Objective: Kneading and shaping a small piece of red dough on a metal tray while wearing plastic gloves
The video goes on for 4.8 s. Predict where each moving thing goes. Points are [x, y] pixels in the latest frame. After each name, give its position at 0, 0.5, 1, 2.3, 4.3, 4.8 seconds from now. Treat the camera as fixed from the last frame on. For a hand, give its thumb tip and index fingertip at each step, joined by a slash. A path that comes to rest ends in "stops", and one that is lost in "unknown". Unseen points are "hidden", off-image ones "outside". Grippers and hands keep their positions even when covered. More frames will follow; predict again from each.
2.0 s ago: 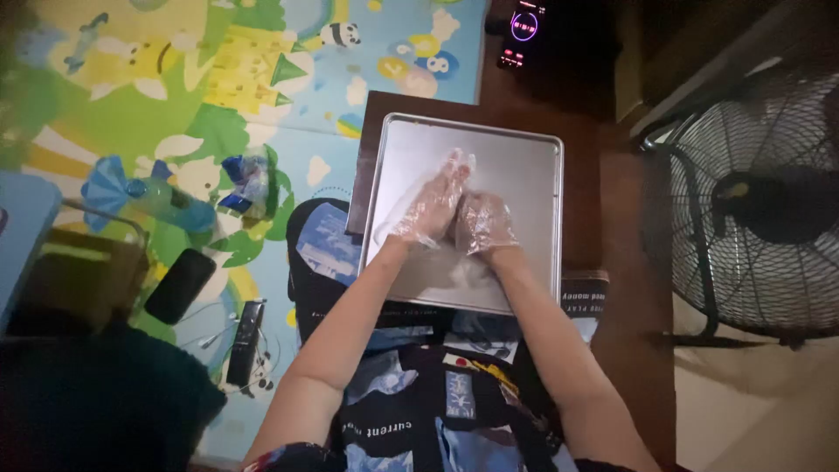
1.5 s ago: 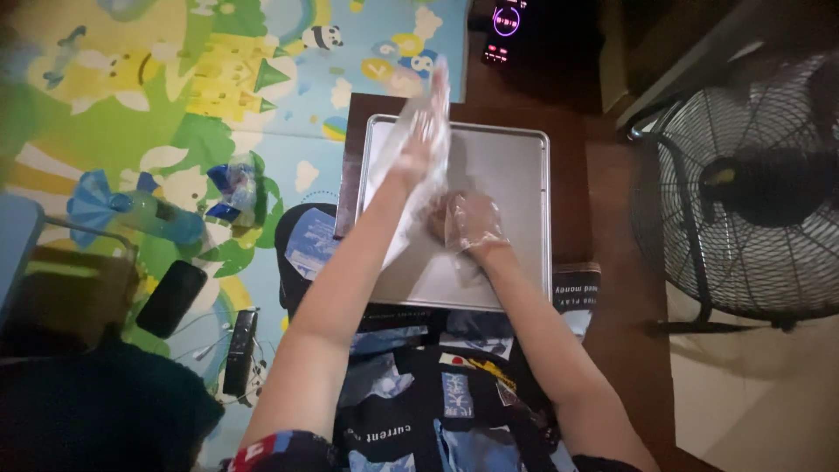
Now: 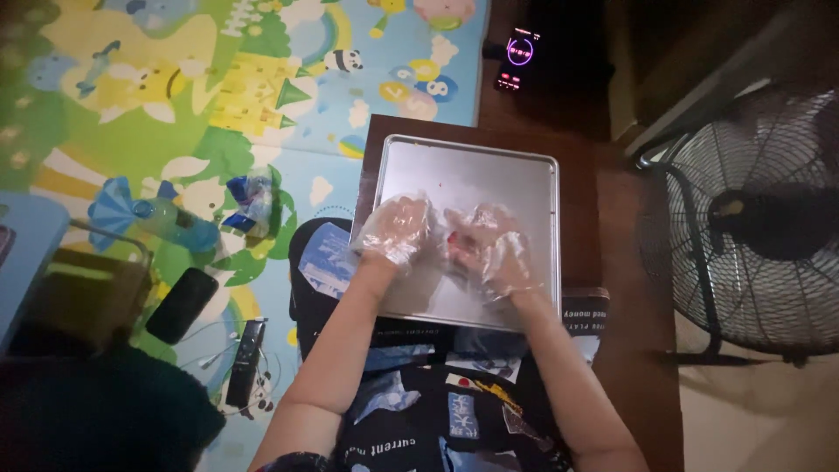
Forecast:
red dough: [460, 245] [451, 235] [454, 240] [456, 233] [451, 224] [447, 224]
left hand: [423, 218]/[419, 220] [424, 209]/[424, 220] [414, 210]/[416, 217] [417, 216]/[416, 228] [456, 276]/[468, 264] [435, 190]/[435, 165]
right hand: [443, 262]/[437, 220] [441, 229]/[424, 219] [458, 243]/[462, 231] [425, 239]/[437, 233] [478, 217]/[470, 203] [424, 234]/[430, 212]

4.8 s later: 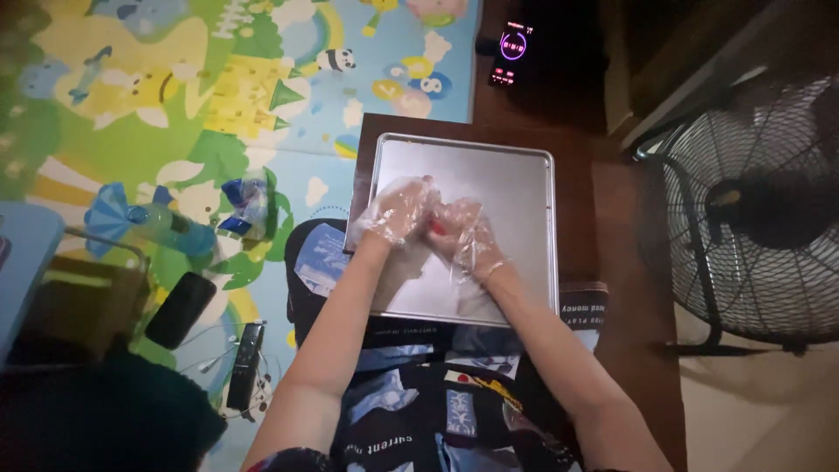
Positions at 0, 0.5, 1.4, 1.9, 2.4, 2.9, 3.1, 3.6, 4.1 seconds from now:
red dough: [440, 226] [455, 229] [466, 224] [454, 215] [463, 230] [453, 220] [467, 215] [451, 227] [464, 210]
left hand: [429, 191]/[429, 166] [422, 247]/[421, 186] [432, 203]/[431, 180] [432, 208]/[432, 183] [436, 206]/[435, 185] [415, 193]/[415, 171] [418, 201]/[421, 177] [421, 206]/[428, 184] [423, 212]/[434, 190]
right hand: [417, 236]/[423, 214] [439, 246]/[437, 227] [431, 241]/[440, 219] [432, 208]/[440, 207] [435, 254]/[433, 228] [422, 209]/[437, 215] [431, 203]/[454, 211] [428, 224]/[442, 209] [429, 230]/[446, 214]

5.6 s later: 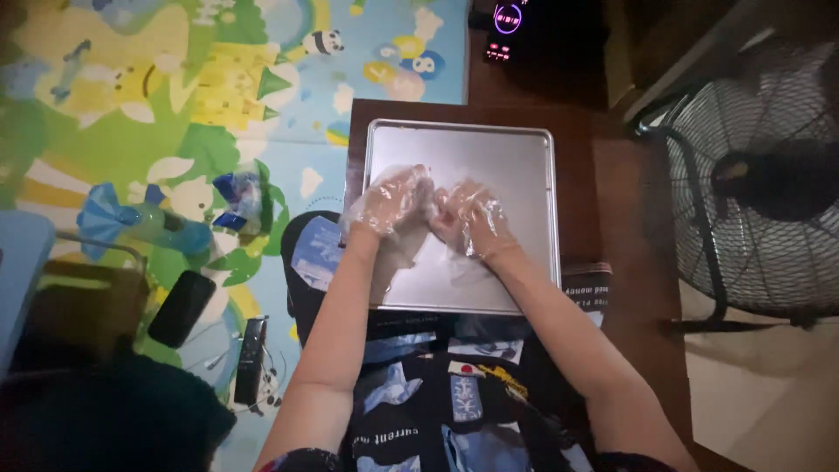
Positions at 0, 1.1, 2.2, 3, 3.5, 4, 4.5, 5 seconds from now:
red dough: [446, 214] [465, 219] [455, 193] [477, 198] [443, 221] [460, 206] [442, 209] [457, 195]
left hand: [415, 189]/[407, 172] [423, 190]/[418, 178] [411, 196]/[412, 178] [416, 196]/[418, 177] [421, 195]/[415, 178] [386, 243]/[422, 188] [413, 194]/[419, 169] [416, 193]/[427, 176]
right hand: [429, 217]/[441, 193] [478, 199]/[473, 198] [415, 222]/[448, 204] [483, 174]/[474, 195] [427, 228]/[428, 214] [444, 193]/[445, 193] [416, 220]/[424, 192] [425, 198]/[442, 213]

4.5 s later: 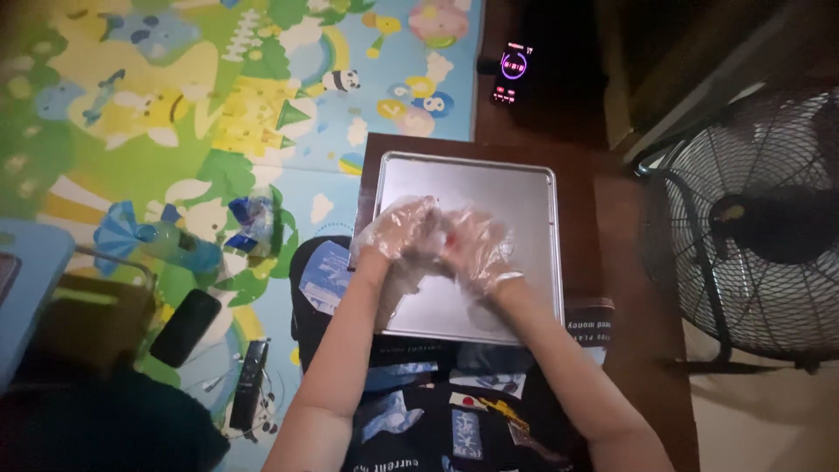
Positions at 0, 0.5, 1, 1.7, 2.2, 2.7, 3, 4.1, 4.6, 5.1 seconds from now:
red dough: [454, 243] [469, 230] [451, 242] [450, 259] [472, 228] [460, 251] [459, 246] [452, 245] [464, 253] [463, 239]
left hand: [424, 227]/[430, 204] [427, 226]/[438, 210] [424, 228]/[432, 204] [419, 238]/[424, 219] [429, 230]/[431, 213] [417, 235]/[434, 215] [430, 223]/[430, 200] [428, 226]/[431, 203] [424, 236]/[431, 208] [424, 224]/[429, 221]
right hand: [429, 252]/[437, 226] [438, 231]/[453, 246] [424, 264]/[441, 246] [440, 255]/[442, 229] [454, 229]/[457, 231] [456, 248]/[445, 233] [453, 255]/[455, 250] [424, 241]/[448, 246] [415, 257]/[429, 227] [447, 245]/[443, 242]

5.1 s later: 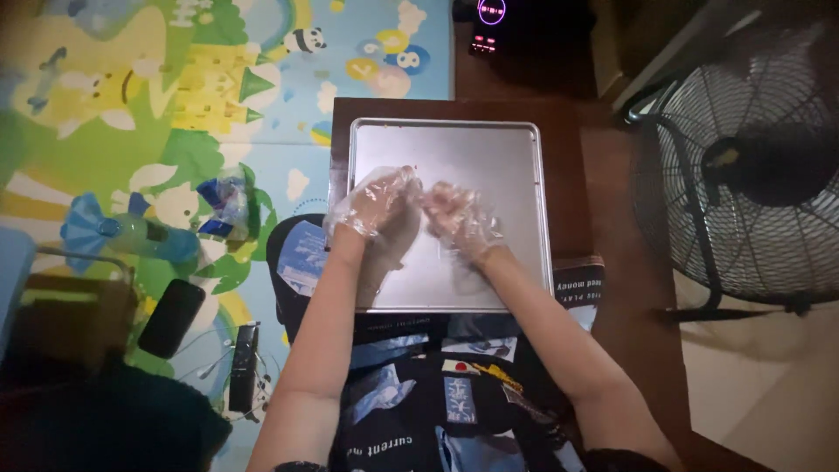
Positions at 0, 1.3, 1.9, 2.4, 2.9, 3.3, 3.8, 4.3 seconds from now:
red dough: [442, 205] [456, 250] [456, 250] [450, 240] [459, 219] [453, 216] [473, 205] [459, 222]
left hand: [402, 191]/[409, 187] [427, 122]/[420, 130] [411, 115]/[408, 128] [446, 156]/[434, 146] [434, 172]/[423, 164] [422, 167]/[423, 151] [427, 184]/[432, 166] [426, 173]/[422, 167]
right hand: [423, 214]/[419, 210] [579, 225]/[573, 218] [572, 236]/[568, 201] [422, 249]/[440, 229] [443, 225]/[448, 214] [441, 229]/[447, 222] [463, 177]/[453, 197] [437, 219]/[444, 203]

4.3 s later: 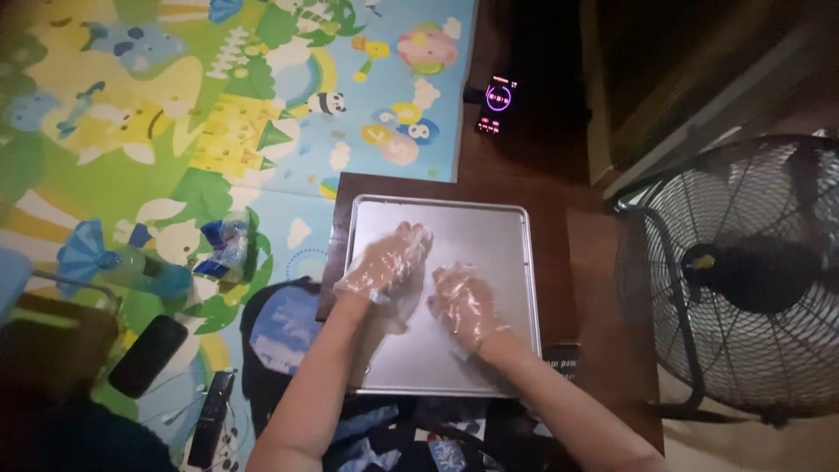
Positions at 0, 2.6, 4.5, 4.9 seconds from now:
red dough: [450, 296] [449, 297] [449, 263] [451, 267]
left hand: [423, 247]/[419, 240] [438, 187]/[429, 192] [434, 294]/[439, 240] [455, 295]/[450, 250]
right hand: [429, 293]/[436, 279] [432, 308]/[436, 275] [489, 308]/[489, 301] [455, 273]/[460, 247]

